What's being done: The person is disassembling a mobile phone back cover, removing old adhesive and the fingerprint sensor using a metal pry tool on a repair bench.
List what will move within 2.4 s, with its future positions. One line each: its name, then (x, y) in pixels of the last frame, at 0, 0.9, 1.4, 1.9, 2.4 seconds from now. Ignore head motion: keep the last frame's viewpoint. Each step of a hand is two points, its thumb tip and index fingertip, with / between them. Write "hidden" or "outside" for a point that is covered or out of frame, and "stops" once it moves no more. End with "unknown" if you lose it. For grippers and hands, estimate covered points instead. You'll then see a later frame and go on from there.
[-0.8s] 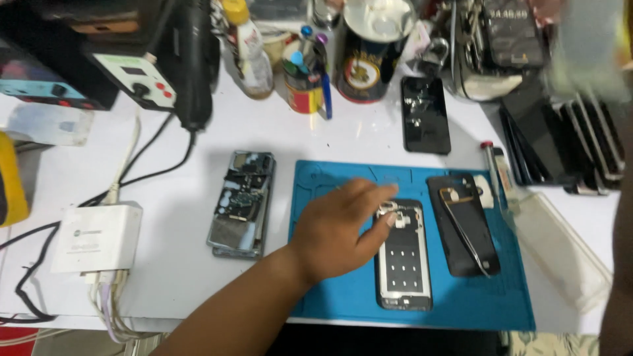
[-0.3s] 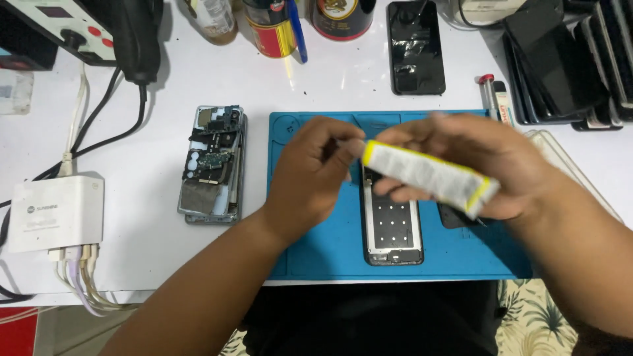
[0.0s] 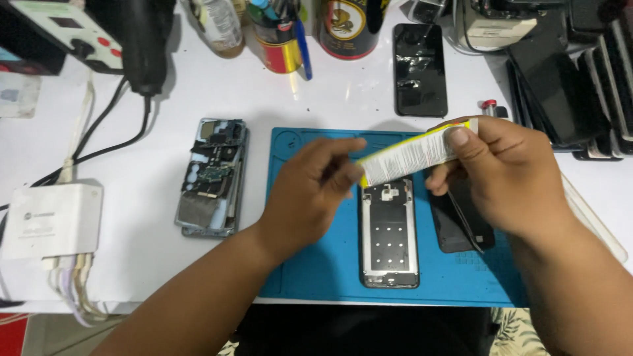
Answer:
yellow and white glue tube: (415, 154) (418, 157) (426, 145) (411, 159) (409, 161)
left hand: (358, 171)/(364, 146) (369, 179)/(379, 137) (321, 138)/(337, 131) (322, 140)/(337, 137) (323, 140)/(338, 138)
right hand: (452, 128)/(433, 143) (428, 159)/(427, 143) (429, 140)/(437, 130) (411, 155)/(422, 144) (410, 158)/(418, 146)

